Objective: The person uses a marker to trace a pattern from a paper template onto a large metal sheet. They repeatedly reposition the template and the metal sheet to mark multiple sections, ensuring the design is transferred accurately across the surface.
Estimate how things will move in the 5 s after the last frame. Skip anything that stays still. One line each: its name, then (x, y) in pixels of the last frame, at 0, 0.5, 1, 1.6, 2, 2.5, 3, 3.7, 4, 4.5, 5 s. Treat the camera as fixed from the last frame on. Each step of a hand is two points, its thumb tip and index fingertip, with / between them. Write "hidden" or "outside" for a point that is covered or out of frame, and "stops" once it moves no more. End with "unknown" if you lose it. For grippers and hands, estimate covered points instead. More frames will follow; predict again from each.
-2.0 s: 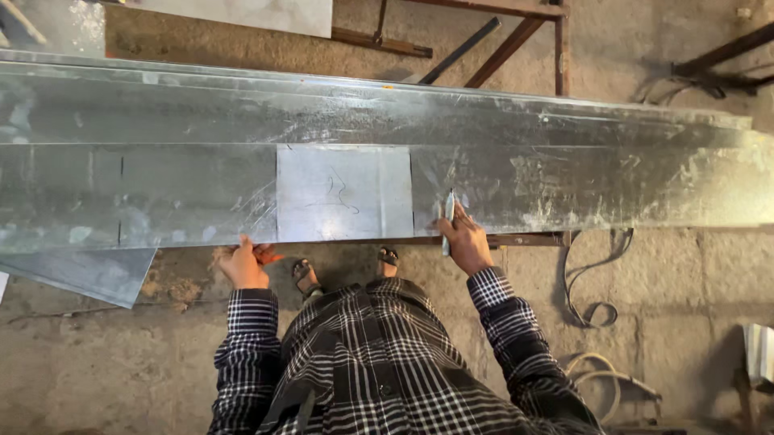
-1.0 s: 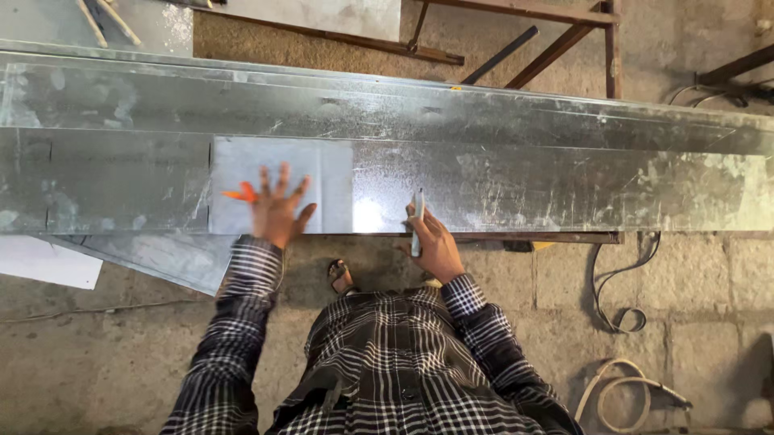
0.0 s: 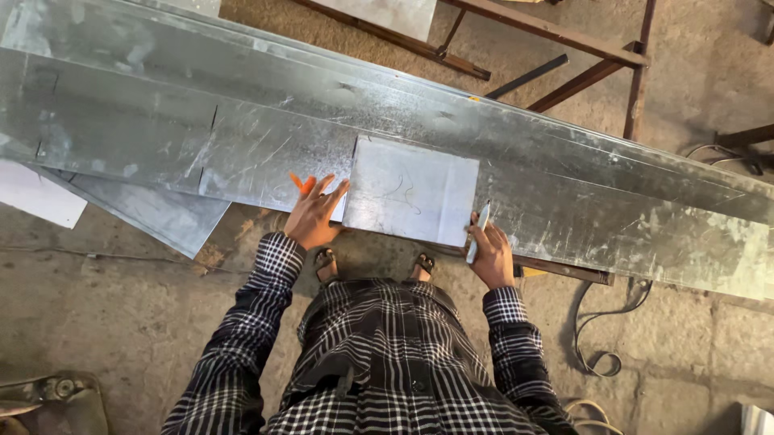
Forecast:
pale rectangular template: (411, 191) (411, 186) (412, 185) (397, 186) (395, 185) (398, 184) (401, 187) (402, 189) (401, 189) (396, 188) (368, 179)
long galvanized metal strip: (327, 173) (327, 173) (327, 173) (327, 173) (327, 173) (327, 173) (327, 173) (327, 173) (327, 173) (326, 174) (298, 163)
gray marker pen: (479, 232) (475, 229) (477, 229) (499, 190) (492, 177) (498, 199) (492, 238) (493, 240) (489, 248) (499, 243) (472, 232)
left hand: (341, 227)/(344, 182) (344, 224)/(343, 177) (340, 221)/(343, 176) (419, 230)/(429, 191) (421, 229)/(433, 192) (424, 228)/(435, 191) (427, 234)/(438, 197) (429, 236)/(441, 199) (429, 236)/(440, 199) (410, 226)/(435, 207) (383, 211)/(405, 196)
right hand: (462, 246)/(470, 229) (462, 243)/(467, 226) (463, 241)/(469, 223) (493, 182)/(497, 178) (482, 169)/(485, 165) (492, 196)/(493, 190) (485, 231)/(485, 228) (485, 234)/(487, 229) (478, 244)/(479, 238) (496, 249)/(495, 237) (475, 235)/(468, 237)

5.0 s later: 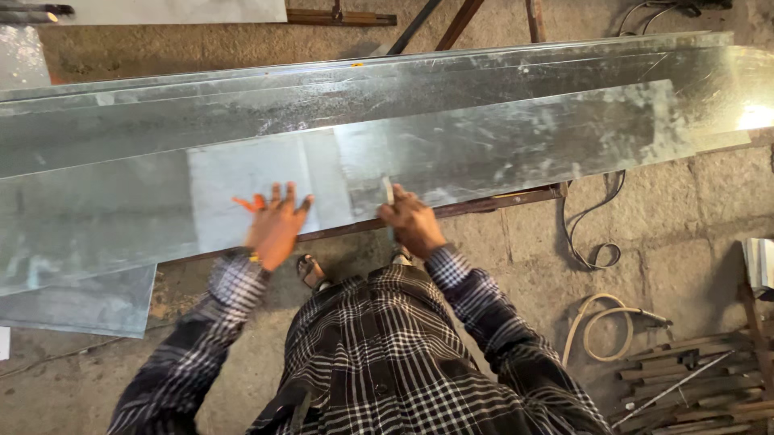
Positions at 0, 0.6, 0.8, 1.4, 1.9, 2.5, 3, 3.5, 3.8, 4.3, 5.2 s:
pale rectangular template: (269, 190) (158, 198) (202, 189) (270, 184) (268, 174) (262, 174) (261, 172) (261, 172) (261, 168) (264, 167) (256, 178)
long galvanized metal strip: (181, 204) (57, 214) (20, 212) stops
gray marker pen: (389, 203) (360, 202) (352, 205) (355, 204) (355, 198) (352, 198) (382, 145) (352, 132) (346, 128) (370, 180) (376, 192)
left hand: (289, 219)/(307, 194) (211, 232)/(192, 194) (259, 224)/(240, 188) (219, 250)/(196, 203) (215, 240)/(191, 193) (204, 240)/(176, 192) (266, 222)/(259, 184) (302, 197)/(323, 181) (314, 214)/(322, 181) (305, 204)/(325, 179) (284, 207)/(266, 169)
right hand: (393, 206)/(388, 209) (342, 219)/(349, 197) (341, 238)/(343, 200) (343, 222)/(345, 200) (341, 213)/(344, 195) (344, 210)/(340, 195) (383, 135)/(373, 132) (340, 126)/(344, 123) (332, 129)/(338, 120) (357, 178)/(360, 172) (362, 186)/(370, 163)

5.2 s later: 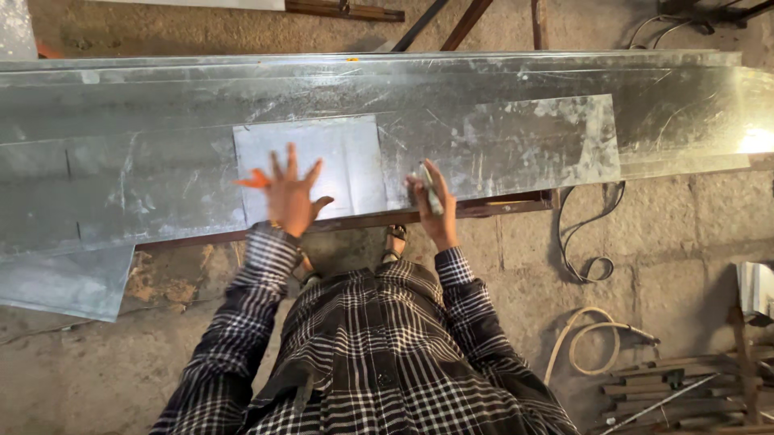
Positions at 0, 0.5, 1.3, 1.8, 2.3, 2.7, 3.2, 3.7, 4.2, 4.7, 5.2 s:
pale rectangular template: (310, 170) (342, 173) (355, 173) (353, 165) (359, 162) (350, 162) (313, 159) (320, 159) stops
gray marker pen: (431, 191) (428, 205) (436, 206) (435, 198) (441, 194) (433, 198) (415, 132) (408, 122) (422, 173) (421, 180) (495, 169)
left hand: (334, 200)/(319, 162) (365, 206)/(351, 171) (297, 233)/(288, 179) (301, 228)/(286, 177) (308, 226)/(291, 175) (294, 223)/(283, 172) (347, 193)/(343, 151) (354, 195)/(354, 157) stops
right hand: (417, 184)/(426, 162) (412, 216)/(414, 191) (419, 212)/(424, 190) (424, 204)/(421, 180) (433, 198)/(428, 178) (427, 197)/(419, 180) (405, 129)/(408, 123) (396, 119)/(400, 111) (412, 170)/(413, 164) (408, 177)/(409, 168) (500, 151)/(516, 140)

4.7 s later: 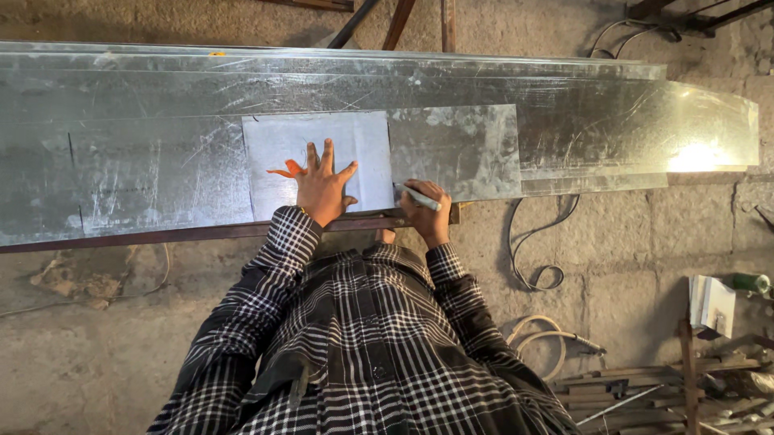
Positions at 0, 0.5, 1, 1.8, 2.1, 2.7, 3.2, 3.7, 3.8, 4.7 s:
pale rectangular template: (319, 164) (319, 164) (323, 163) (312, 177) (395, 190) (414, 190) (410, 186) stops
long galvanized metal strip: (97, 180) (97, 180) (116, 176) (163, 194) (172, 199) (187, 195) stops
gray marker pen: (418, 197) (495, 189) (525, 187) (448, 227) (464, 230) (468, 230) (477, 223) (478, 220) (478, 221) (524, 196)
left hand: (353, 204)/(356, 164) (353, 203)/(355, 164) (356, 204)/(359, 165) (342, 210)/(335, 164) (424, 223)/(416, 180) (356, 251)/(352, 202) (355, 242)/(341, 194) (353, 239)/(342, 191) (353, 238)/(342, 190) (393, 230)/(391, 183)
right hand: (405, 193)/(407, 184) (502, 171)/(519, 161) (518, 184)/(528, 183) (434, 241)/(444, 217) (450, 244)/(459, 225) (467, 237)/(466, 223) (462, 233)/(473, 217) (464, 234)/(475, 215) (464, 234)/(474, 214) (524, 191)/(517, 178)

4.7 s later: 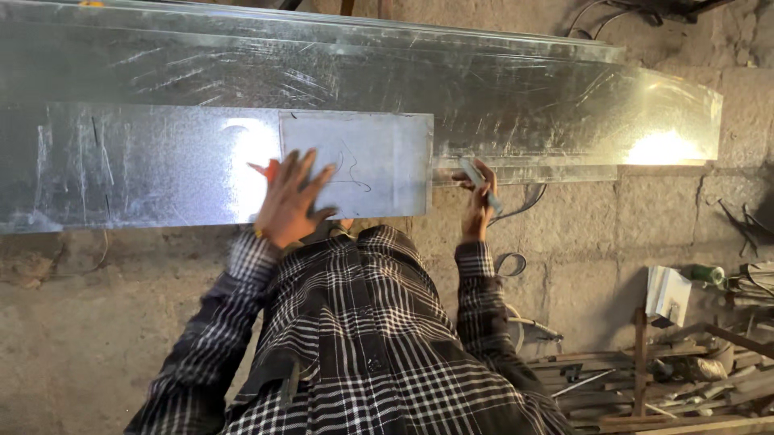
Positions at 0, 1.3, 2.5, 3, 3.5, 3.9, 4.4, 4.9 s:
pale rectangular template: (356, 166) (359, 156) (364, 172) (167, 152) outside outside outside outside
long galvanized metal strip: (133, 167) (133, 167) (133, 167) (82, 217) (27, 197) outside outside outside
gray marker pen: (479, 182) (466, 199) (479, 204) (394, 200) (160, 216) outside outside outside
left hand: (337, 214)/(333, 163) (378, 196)/(393, 160) (362, 221)/(392, 189) (149, 213)/(140, 198) outside outside outside outside
right hand: (478, 177)/(473, 162) (452, 191)/(452, 184) (477, 183)/(481, 166) (384, 185)/(388, 166) (131, 205)/(133, 193) outside outside outside

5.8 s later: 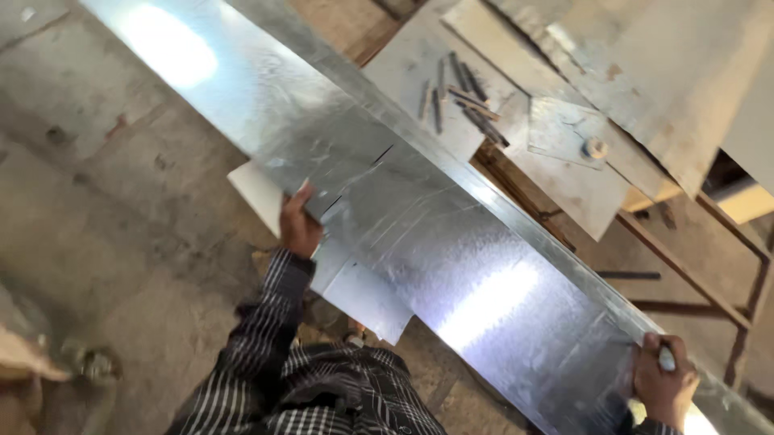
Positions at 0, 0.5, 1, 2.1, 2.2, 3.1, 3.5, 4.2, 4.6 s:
long galvanized metal strip: (393, 217) (496, 214) (724, 405) (603, 352) (601, 337) (544, 366) (524, 403) (426, 274) (359, 191)
gray marker pen: (666, 358) outside hidden outside (650, 415) outside outside (490, 316) (408, 267)
left hand: (317, 198)/(299, 173) (386, 172)/(405, 154) (679, 242)/(695, 224) outside outside/(517, 430) (533, 298)/(528, 299) outside outside (41, 414)/(39, 397)
right hand: (651, 335)/(654, 346) outside outside (641, 426)/outside (643, 404)/(638, 425) outside outside (455, 323)/(456, 327) (390, 250)/(385, 258)

